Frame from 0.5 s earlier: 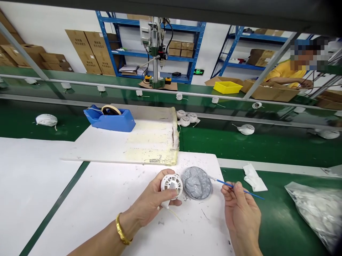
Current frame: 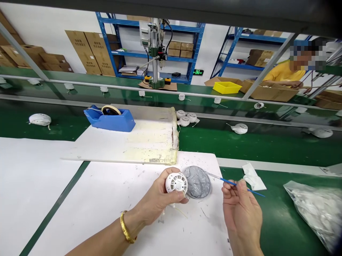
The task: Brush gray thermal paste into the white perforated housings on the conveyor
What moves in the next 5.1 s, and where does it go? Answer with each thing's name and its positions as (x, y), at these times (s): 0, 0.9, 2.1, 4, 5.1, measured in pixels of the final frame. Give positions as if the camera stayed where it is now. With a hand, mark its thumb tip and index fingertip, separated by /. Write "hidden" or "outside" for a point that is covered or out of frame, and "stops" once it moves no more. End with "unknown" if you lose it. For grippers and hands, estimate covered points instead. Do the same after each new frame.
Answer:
blue-handled brush: (235, 185) (228, 205) (214, 191) (238, 190) (230, 183)
white perforated housing: (176, 184) (179, 187) (174, 188) hidden (62, 114)
white perforated housing: (239, 129) (239, 129) (239, 129) (239, 129) (200, 128)
left hand: (185, 194)/(181, 177) (189, 200)/(183, 178) (185, 199)/(178, 180) (98, 120)/(92, 104) (203, 130)/(204, 126)
right hand: (239, 180)/(235, 184) (220, 199)/(218, 200) (217, 183)/(212, 187) (236, 186)/(233, 187) (229, 179)/(227, 181)

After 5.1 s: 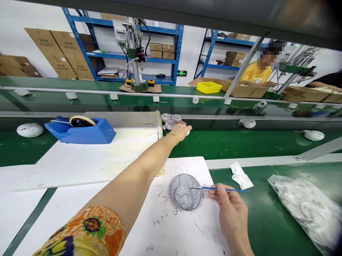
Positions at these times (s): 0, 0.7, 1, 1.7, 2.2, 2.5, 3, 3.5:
blue-handled brush: (220, 189) (222, 193) (224, 196) (224, 195) (209, 212) (209, 215) (215, 218) (211, 210)
white perforated housing: (187, 132) (137, 181) (140, 198) (147, 214) (152, 217) (152, 217) (149, 218) (147, 220)
left hand: (190, 134)/(191, 129) (147, 170)/(150, 158) (149, 183)/(151, 170) (158, 205)/(158, 184) (169, 220)/(166, 189) (169, 220)/(166, 190) stops
right hand: (219, 185)/(218, 186) (218, 191)/(220, 192) (221, 192)/(222, 193) (227, 189)/(223, 192) (206, 206)/(203, 207) (201, 210)/(201, 211) (204, 211)/(206, 213) (212, 203)/(208, 207)

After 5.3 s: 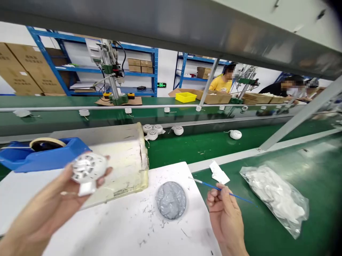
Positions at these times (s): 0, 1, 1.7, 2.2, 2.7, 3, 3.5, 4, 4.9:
blue-handled brush: (222, 191) (231, 186) hidden hidden (204, 195) (213, 196) (205, 196) (205, 196) (204, 194)
crumpled white tissue: (219, 173) (210, 175) hidden hidden (217, 178) stops
white perforated housing: (89, 168) (173, 192) (144, 189) outside outside stops
white perforated housing: (152, 134) (152, 134) (152, 134) (152, 134) (152, 134) (153, 135) (127, 163) (136, 221) (137, 222)
left hand: (89, 166)/(103, 160) (165, 184)/(173, 178) (132, 185)/(145, 175) outside (152, 144)/(154, 134) (160, 137)/(159, 133) (125, 163)/(128, 150) (135, 230)/(139, 201) (142, 218)/(140, 207)
right hand: (225, 187)/(218, 186) (216, 182)/(223, 179) unknown

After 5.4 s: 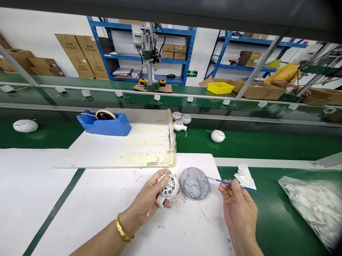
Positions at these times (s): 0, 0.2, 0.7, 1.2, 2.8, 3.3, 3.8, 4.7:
blue-handled brush: (232, 185) (234, 185) (218, 193) (215, 199) hidden hidden (238, 184) (228, 182)
white perforated housing: (168, 186) (168, 186) (169, 189) (167, 190) (53, 150) (52, 150) (31, 122) (31, 122)
white perforated housing: (217, 136) (217, 136) (217, 136) (217, 136) (217, 136) (217, 136) (217, 136) (186, 127)
left hand: (169, 176)/(170, 175) (172, 179)/(170, 176) (179, 196)/(175, 177) (180, 197)/(174, 177) (69, 142)/(67, 138) (62, 138)/(64, 138) (126, 127)/(126, 118) (181, 130)/(181, 123)
right hand: (234, 180)/(230, 182) (236, 179)/(231, 183) (218, 188)/(214, 191) (208, 194)/(207, 195) unknown

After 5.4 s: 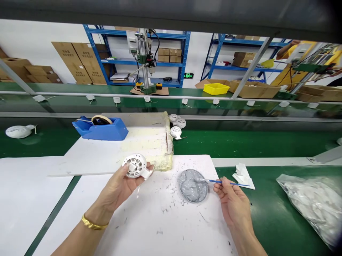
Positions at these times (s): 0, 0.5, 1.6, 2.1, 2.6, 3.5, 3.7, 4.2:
blue-handled brush: (223, 183) (231, 187) (209, 194) (213, 196) (235, 201) (195, 198) (191, 194) (189, 193)
white perforated housing: (135, 166) (150, 183) (163, 191) (162, 192) (160, 191) (167, 186) (169, 191) (170, 193)
left hand: (131, 160)/(139, 154) (147, 173)/(153, 168) (176, 206)/(170, 175) (176, 205)/(170, 175) (176, 204)/(166, 173) (182, 195)/(171, 170) (183, 208)/(176, 173) (183, 213)/(178, 173)
right hand: (223, 178)/(222, 181) (228, 182)/(228, 185) (202, 189)/(202, 192) (201, 193)/(202, 193) (238, 198)/(230, 196) (184, 195)/(183, 187) (187, 193)/(177, 189) (184, 191)/(175, 189)

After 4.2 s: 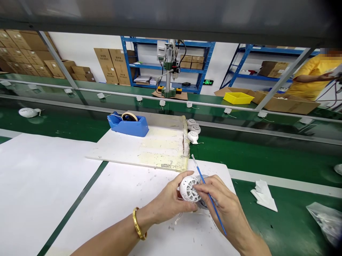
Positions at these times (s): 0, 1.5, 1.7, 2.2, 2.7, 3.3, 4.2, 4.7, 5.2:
blue-handled brush: (208, 194) (249, 209) (264, 216) (249, 206) (246, 201) stops
white perforated housing: (191, 189) (95, 126) (114, 126) stops
white perforated housing: (193, 137) (193, 137) (193, 137) (196, 136) (198, 136) (171, 163) (177, 191) (180, 192) (180, 192)
left hand: (200, 211)/(195, 174) (98, 128)/(87, 122) (127, 122)/(123, 115) (204, 141)/(198, 133) (204, 136)/(200, 131) (171, 161)/(174, 151) (177, 190)/(180, 175) (180, 193)/(183, 179) (182, 181)/(182, 181)
right hand: (203, 192)/(194, 187) (242, 211)/(235, 199) (252, 207)/(245, 201) (241, 201)/(236, 200) (242, 197)/(238, 197) (241, 196)/(238, 195) (243, 196)/(241, 196) (236, 194)/(236, 191) (245, 195)/(245, 198)

